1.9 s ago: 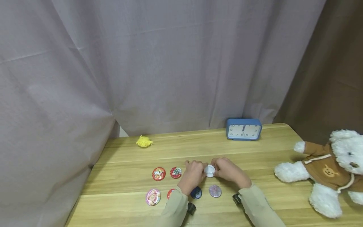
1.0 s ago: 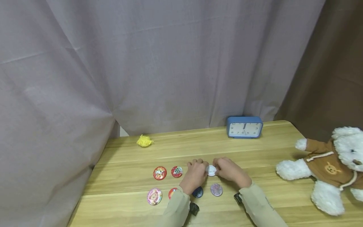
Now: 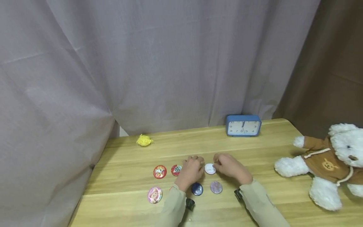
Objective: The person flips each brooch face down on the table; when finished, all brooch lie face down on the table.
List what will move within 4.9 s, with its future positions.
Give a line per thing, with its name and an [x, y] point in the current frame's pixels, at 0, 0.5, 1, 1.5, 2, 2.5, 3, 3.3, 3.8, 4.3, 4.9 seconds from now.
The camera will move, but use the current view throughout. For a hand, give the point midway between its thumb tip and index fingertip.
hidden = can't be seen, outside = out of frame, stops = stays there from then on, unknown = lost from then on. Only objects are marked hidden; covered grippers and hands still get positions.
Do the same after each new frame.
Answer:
left hand: [208, 165] [198, 165] [195, 168] [197, 171] [196, 173] [196, 173] [197, 168] [196, 164] [197, 161] [199, 166] [199, 169]
right hand: [220, 163] [213, 160] [205, 164] [204, 169] [203, 171] [204, 171] [204, 169] [202, 166] [202, 162] [201, 160] [201, 168]

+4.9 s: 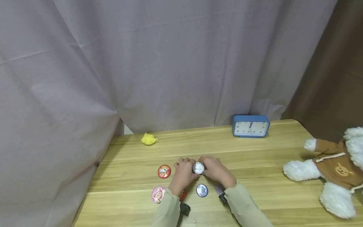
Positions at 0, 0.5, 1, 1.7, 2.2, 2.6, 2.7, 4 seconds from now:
left hand: [203, 170] [204, 171] [204, 171] [199, 165] [187, 167] [183, 169] [183, 170] [182, 173]
right hand: [206, 169] [207, 170] [207, 169] [201, 162] [193, 165] [188, 168] [188, 168] [190, 171]

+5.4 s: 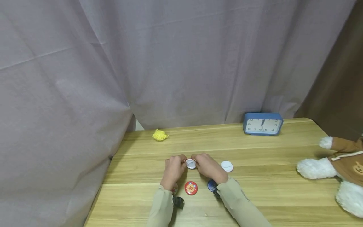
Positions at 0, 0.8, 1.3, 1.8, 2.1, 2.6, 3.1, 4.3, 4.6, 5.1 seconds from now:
left hand: [193, 162] [194, 163] [194, 162] [195, 163] [194, 164] [194, 166] [193, 165] [177, 164] [177, 167] [177, 171]
right hand: [200, 162] [200, 160] [200, 163] [200, 164] [201, 164] [201, 165] [202, 165] [186, 165] [185, 165] [184, 169]

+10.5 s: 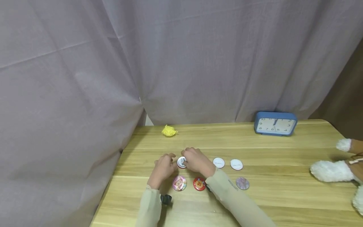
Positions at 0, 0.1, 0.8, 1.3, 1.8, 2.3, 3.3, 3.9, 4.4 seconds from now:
pink cartoon brooch: [179, 183] [179, 183] [179, 183] [179, 183] [179, 185] [178, 185] [179, 181] [182, 176] [182, 178]
left hand: [182, 159] [181, 160] [175, 176] [180, 184] [182, 186] [182, 188] [184, 182] [183, 173] [185, 172]
right hand: [191, 160] [191, 162] [190, 178] [191, 185] [190, 184] [190, 187] [191, 182] [192, 174] [192, 174]

